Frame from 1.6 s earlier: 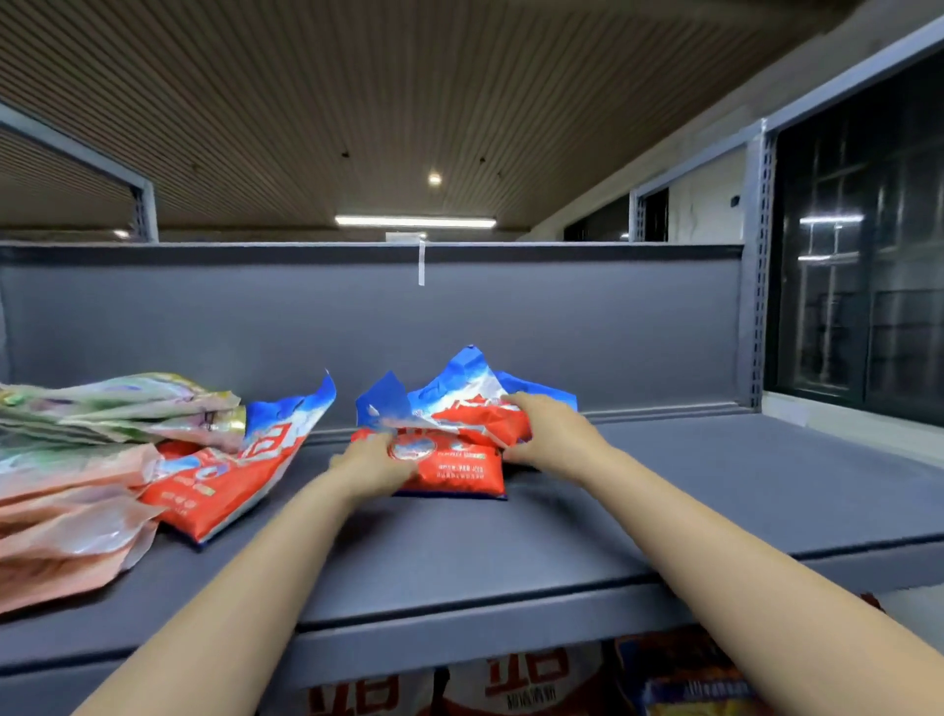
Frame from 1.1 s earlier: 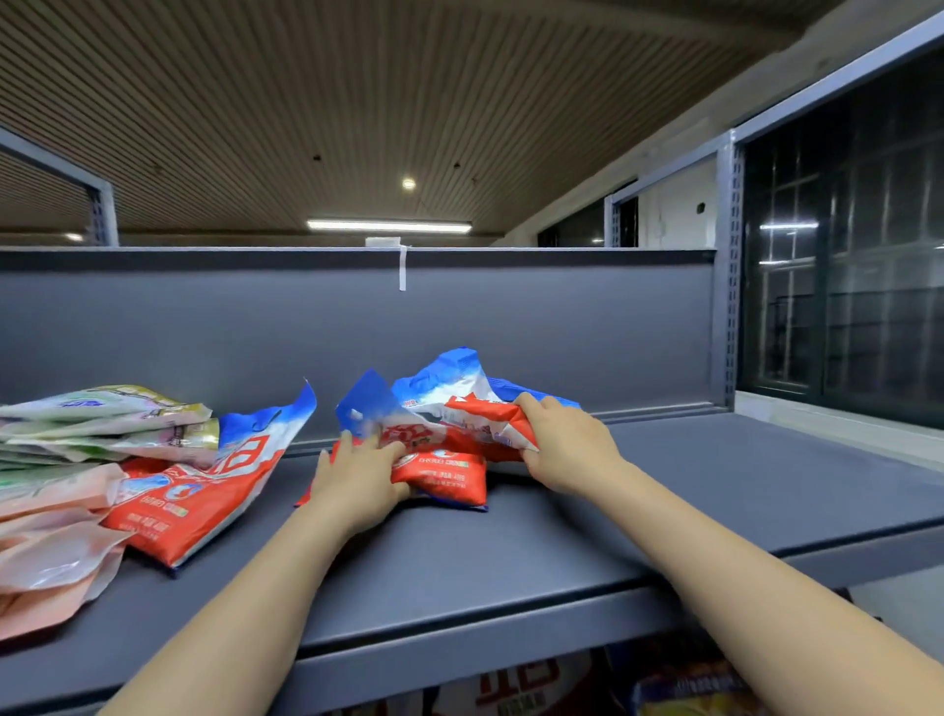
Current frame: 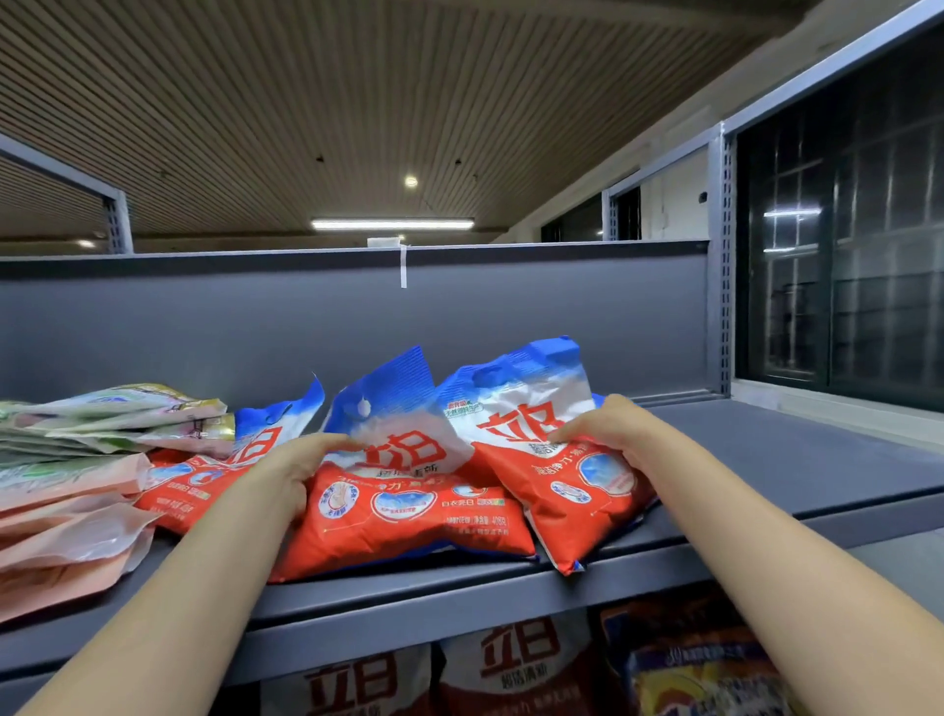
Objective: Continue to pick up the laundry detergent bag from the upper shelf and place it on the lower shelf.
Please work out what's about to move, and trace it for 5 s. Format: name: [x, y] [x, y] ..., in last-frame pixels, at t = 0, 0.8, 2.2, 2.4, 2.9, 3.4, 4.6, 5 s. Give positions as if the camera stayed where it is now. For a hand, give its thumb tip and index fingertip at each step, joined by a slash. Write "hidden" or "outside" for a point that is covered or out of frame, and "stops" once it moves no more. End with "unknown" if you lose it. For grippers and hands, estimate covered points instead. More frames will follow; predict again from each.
red and blue detergent bag: [395, 480] [365, 447] outside outside outside outside outside outside
red and blue detergent bag: [543, 450] [611, 399] outside outside outside outside [521, 705] [521, 705]
left hand: [372, 456]/[366, 468] [328, 373]/[313, 389] outside [246, 707]/outside outside outside [475, 690]/outside [352, 487]/[358, 492]
right hand: [544, 445]/[570, 423] [648, 383]/[676, 409] [609, 689]/[621, 706] [577, 664]/[598, 681] [545, 681]/[588, 645] outside outside [571, 467]/[575, 492]

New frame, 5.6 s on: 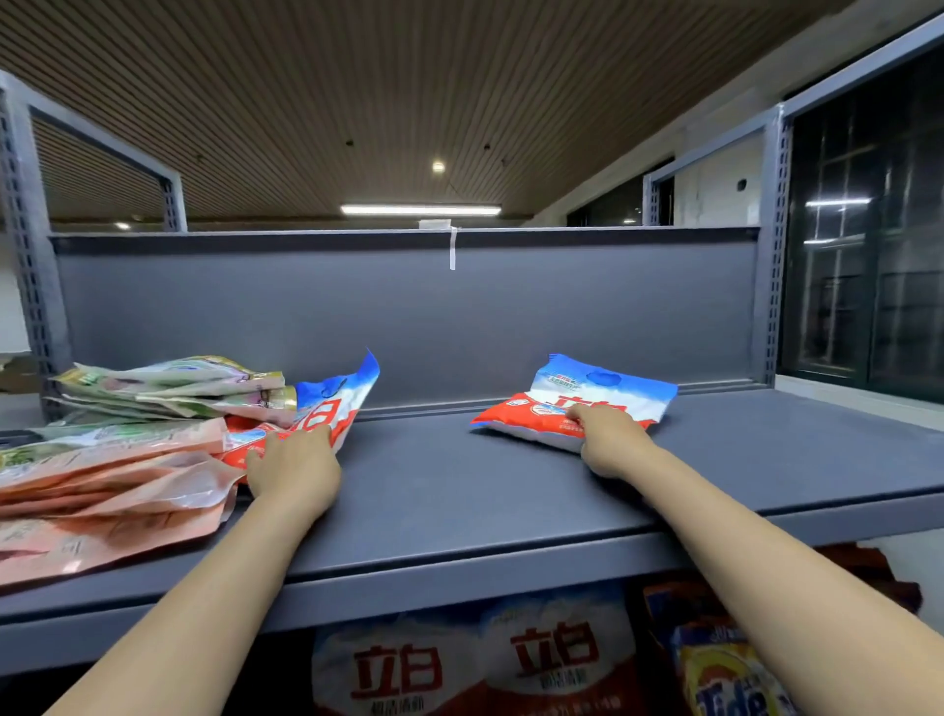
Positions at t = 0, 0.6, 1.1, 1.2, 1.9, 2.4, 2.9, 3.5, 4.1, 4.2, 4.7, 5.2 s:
red and blue detergent bag: [313, 421] [312, 437] [388, 456] [384, 456] [443, 391] [384, 379] [419, 662] outside outside outside outside [396, 703]
red and blue detergent bag: [575, 406] [506, 443] [521, 444] [528, 438] [607, 368] [628, 370] [657, 580] [587, 708] outside outside [570, 692] [565, 690]
left hand: [309, 453]/[316, 435] [371, 426]/[381, 411] [339, 429]/[327, 432] [317, 426]/[300, 432] [355, 367]/[367, 380] [261, 408]/[284, 421] [276, 687]/outside outside outside outside outside outside
right hand: [593, 440]/[567, 410] [548, 445]/[566, 443] [565, 453]/[590, 437] [558, 445]/[591, 427] [639, 368]/[655, 376] [703, 390]/[701, 387] [793, 597]/[762, 573] [648, 679]/[651, 675] outside/[630, 687] outside outside outside

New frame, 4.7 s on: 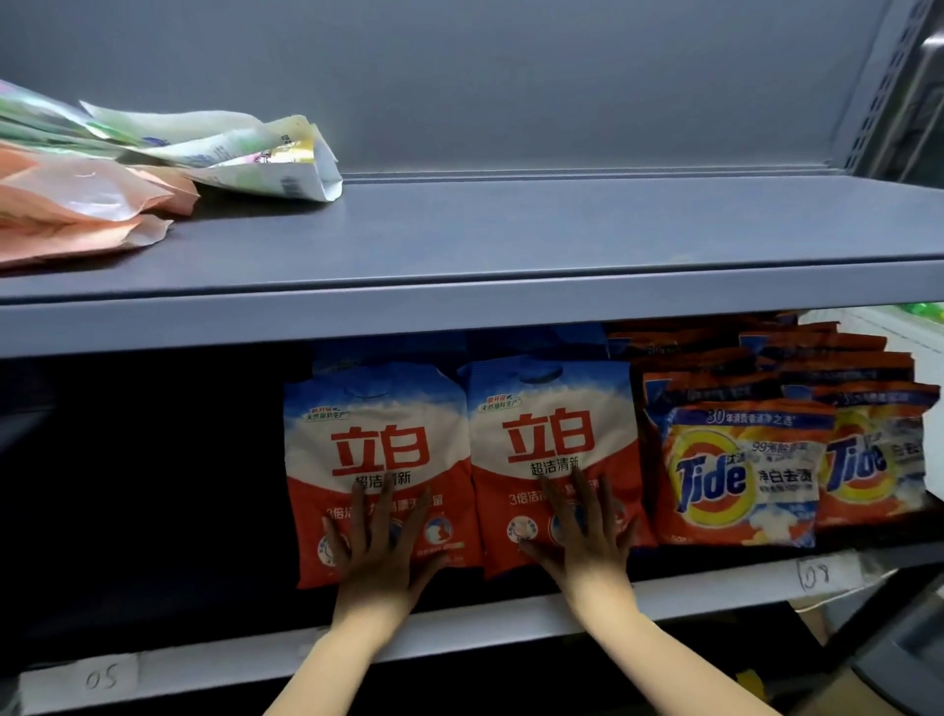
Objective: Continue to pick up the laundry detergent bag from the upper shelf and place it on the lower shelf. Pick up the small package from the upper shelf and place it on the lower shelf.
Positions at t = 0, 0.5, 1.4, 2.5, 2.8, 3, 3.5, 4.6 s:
small white and green pouch: [265, 165] [265, 165] [265, 165] [251, 153] [232, 127] [197, 57] [42, 14] outside
small white and green pouch: hidden hidden hidden hidden hidden hidden [181, 139] [164, 101]
left hand: [449, 548]/[425, 484] [434, 545]/[425, 502] [309, 308]/[306, 343] outside outside/[20, 84] [36, 67]/[42, 71] outside outside
right hand: [517, 542]/[541, 483] [546, 543]/[547, 477] [465, 349]/[458, 371] [228, 161]/[236, 177] [225, 91]/[236, 118] outside/[155, 13] [221, 124]/[217, 135] [279, 117]/[278, 136]

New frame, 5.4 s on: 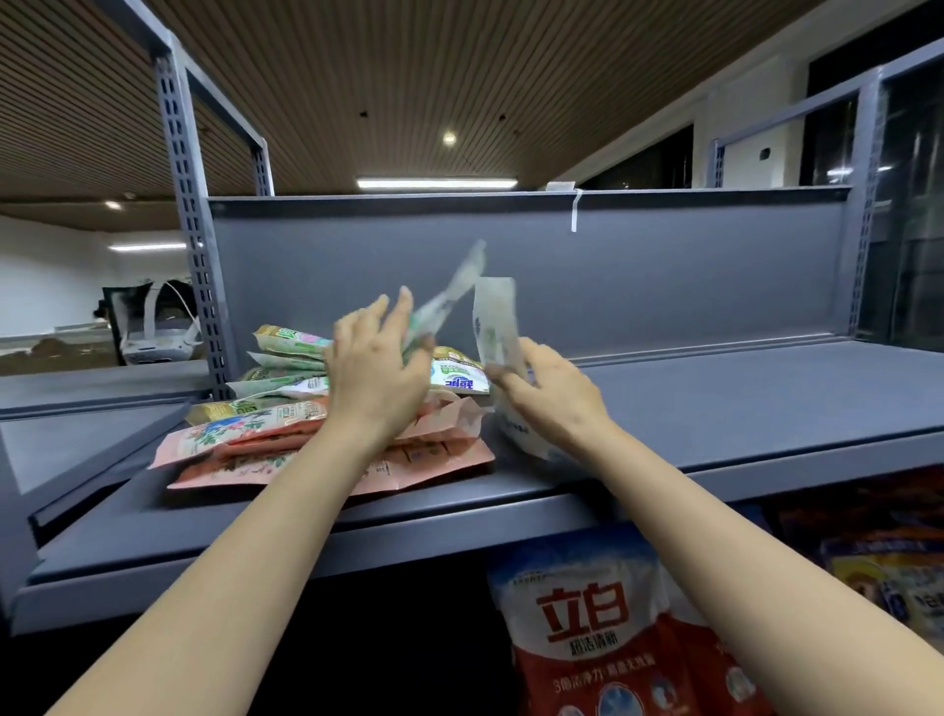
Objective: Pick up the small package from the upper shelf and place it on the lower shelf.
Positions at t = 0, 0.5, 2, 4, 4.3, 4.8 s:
small white and green pouch: [440, 307] [405, 339] [326, 493] [388, 635] [416, 596] [415, 590]
small white and green pouch: [504, 362] [481, 384] [529, 526] [415, 548] [410, 531] [410, 531]
left hand: [433, 331]/[406, 292] [386, 345]/[379, 354] [218, 569]/[228, 605] [345, 648]/[348, 628] [384, 620]/[388, 598] [394, 612]/[381, 589]
right hand: [492, 363]/[493, 349] [497, 387]/[483, 398] [599, 540]/[572, 502] [447, 596]/[437, 598] [435, 610]/[445, 584] [440, 596]/[454, 570]

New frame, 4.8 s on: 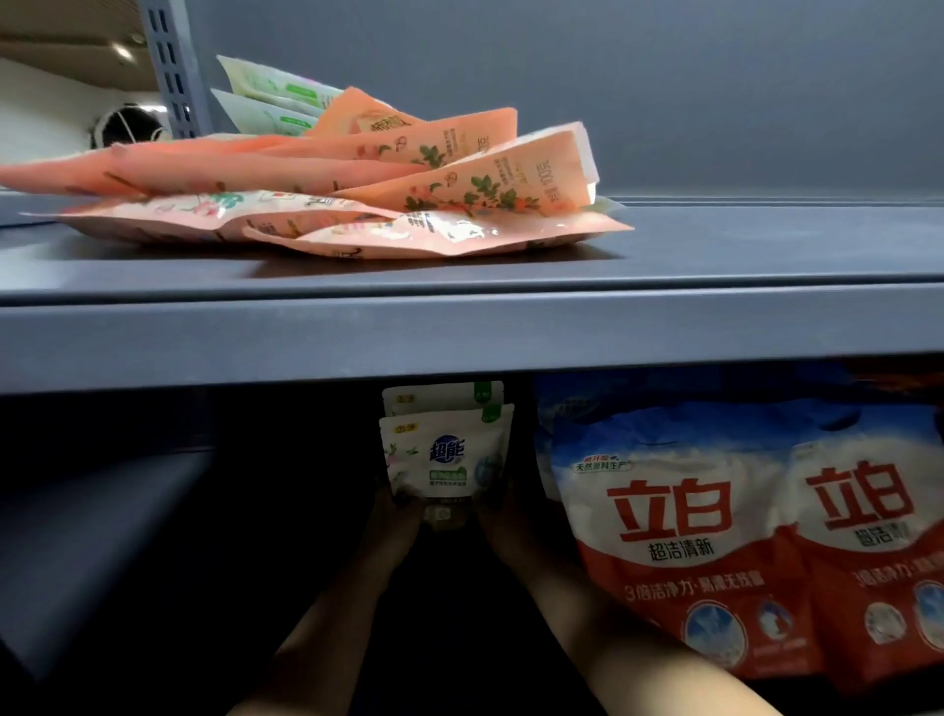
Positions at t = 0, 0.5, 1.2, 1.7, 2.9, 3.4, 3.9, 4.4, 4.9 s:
small white and green pouch: [445, 465] [473, 457] stops
small white and green pouch: [280, 86] [280, 86] [280, 86] [342, 87] outside outside outside [548, 46] [481, 174]
small white and green pouch: hidden [536, 159] [536, 159] [521, 142] [660, 60] [677, 132] [648, 140] [663, 117] [696, 115]
left hand: [419, 486]/[403, 460] [440, 508]/[431, 507] outside [349, 43]/[360, 40] outside outside outside [614, 33]/outside [465, 72]/[452, 113]
right hand: [476, 475]/[494, 449] [504, 497]/[498, 444] [936, 8]/[876, 72] [600, 120]/[585, 141] outside outside outside/[674, 24] [719, 59]/[715, 33] [791, 78]/[747, 68]

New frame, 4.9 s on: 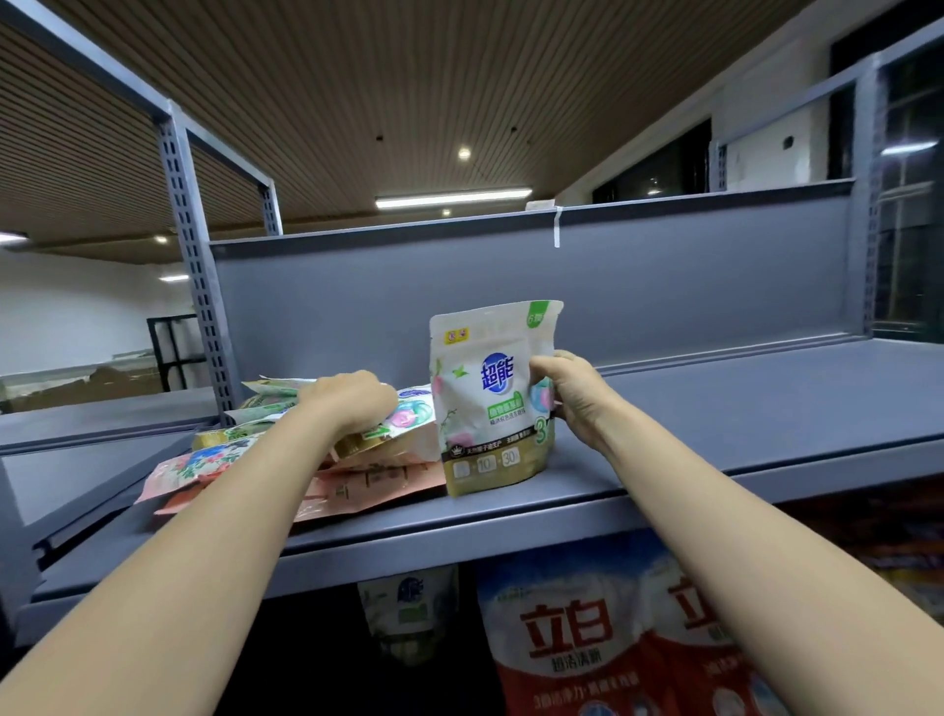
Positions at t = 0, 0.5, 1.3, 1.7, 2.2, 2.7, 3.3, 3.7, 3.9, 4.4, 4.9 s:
small white and green pouch: [395, 421] [375, 412] [308, 588] [306, 707] outside [367, 691] [386, 651] [403, 629] stops
small white and green pouch: [494, 396] [512, 383] [527, 602] [493, 625] [394, 631] [405, 602] [404, 570] stops
left hand: [370, 395]/[368, 408] [335, 384]/[317, 393] [200, 624]/[197, 657] outside outside [321, 711]/[321, 692] [347, 665]/[350, 655] [382, 668]/[381, 646] [394, 660]/[391, 641] [392, 676]/[383, 659] [375, 666]/[361, 664]
right hand: [528, 384]/[518, 368] [562, 366]/[556, 367] [589, 548]/[603, 592] [553, 611]/[542, 615] [439, 634]/[442, 621] [439, 621]/[438, 618] [445, 640]/[447, 639] [431, 644]/[436, 629] [444, 640]/[451, 621] [443, 678]/[453, 646] [443, 675]/[447, 654]

